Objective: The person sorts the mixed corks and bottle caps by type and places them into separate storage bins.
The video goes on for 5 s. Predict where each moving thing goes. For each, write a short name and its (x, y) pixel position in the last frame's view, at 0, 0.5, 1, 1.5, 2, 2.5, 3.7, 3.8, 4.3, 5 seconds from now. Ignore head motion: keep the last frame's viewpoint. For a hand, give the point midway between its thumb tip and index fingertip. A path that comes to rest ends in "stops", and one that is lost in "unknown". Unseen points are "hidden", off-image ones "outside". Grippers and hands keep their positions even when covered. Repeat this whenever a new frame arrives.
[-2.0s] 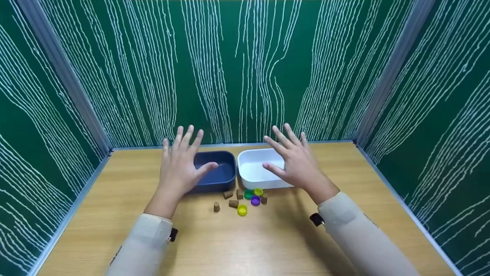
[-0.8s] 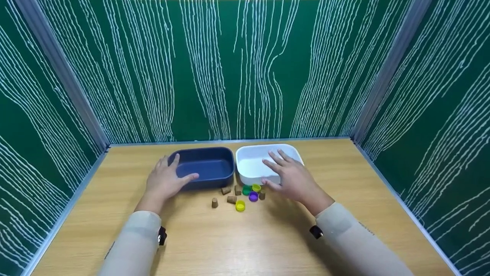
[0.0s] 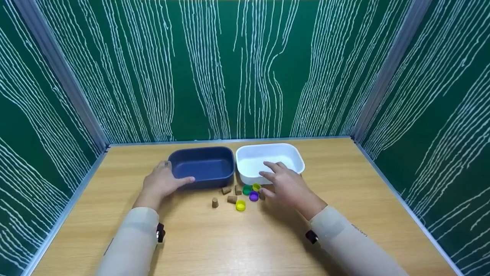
brown cork: (262, 195) (262, 195) (262, 193) (263, 192) (263, 191) (262, 191) (264, 186) (267, 181) (273, 161) (277, 149)
right hand: (269, 180) (269, 186) (268, 192) (268, 194) (270, 195) (270, 195) (272, 190) (274, 186) (279, 164) (284, 148)

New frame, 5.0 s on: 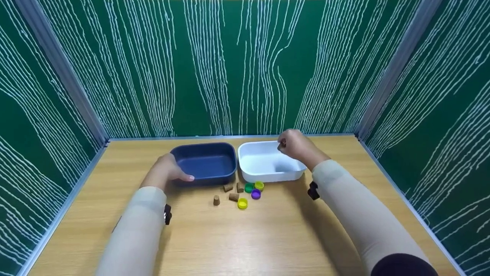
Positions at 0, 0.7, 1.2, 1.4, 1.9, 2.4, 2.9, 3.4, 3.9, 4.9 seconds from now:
brown cork: (281, 146) (285, 150) (283, 155) (282, 155) (282, 158) stops
right hand: (288, 146) (292, 150) (292, 154) (292, 154) (291, 157) (292, 156) (287, 155) (269, 162) (257, 180) (249, 203)

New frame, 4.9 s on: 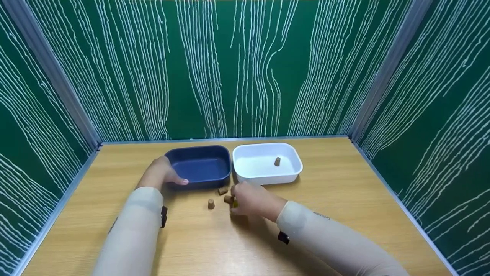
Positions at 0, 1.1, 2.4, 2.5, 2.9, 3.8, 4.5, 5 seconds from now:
yellow bottle cap: (235, 204) (236, 204) (236, 185) (237, 182) (236, 171) (224, 158) (214, 163) (209, 168)
right hand: (244, 206) (246, 205) (246, 189) (245, 186) (243, 173) (233, 157) (224, 162) (220, 167)

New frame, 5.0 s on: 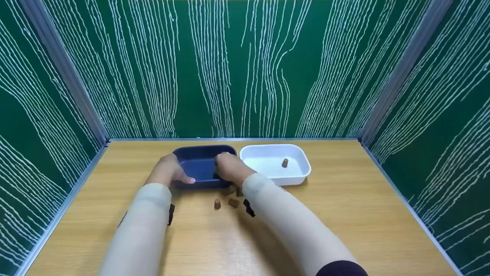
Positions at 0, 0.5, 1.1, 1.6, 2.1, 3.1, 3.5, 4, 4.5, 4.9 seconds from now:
right hand: (227, 167) (228, 168) (229, 167) (235, 162) (242, 164) (259, 184) (265, 194) stops

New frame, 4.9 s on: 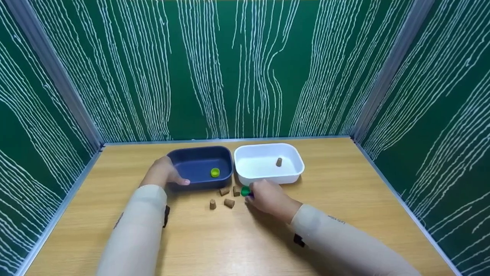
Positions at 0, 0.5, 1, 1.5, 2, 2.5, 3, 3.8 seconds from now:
purple bottle cap: (251, 195) (251, 196) (250, 197) (250, 195) (245, 184) (234, 169) (224, 158) (216, 159)
right hand: (260, 196) (262, 196) (263, 198) (263, 197) (255, 188) (245, 171) (233, 160) (226, 158)

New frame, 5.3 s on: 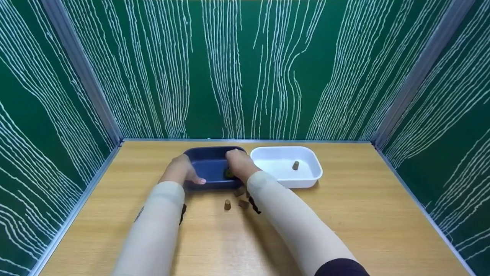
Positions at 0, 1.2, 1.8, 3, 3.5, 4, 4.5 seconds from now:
right hand: (241, 164) (247, 158) (260, 161) (278, 192) (281, 196) (279, 192) (277, 194)

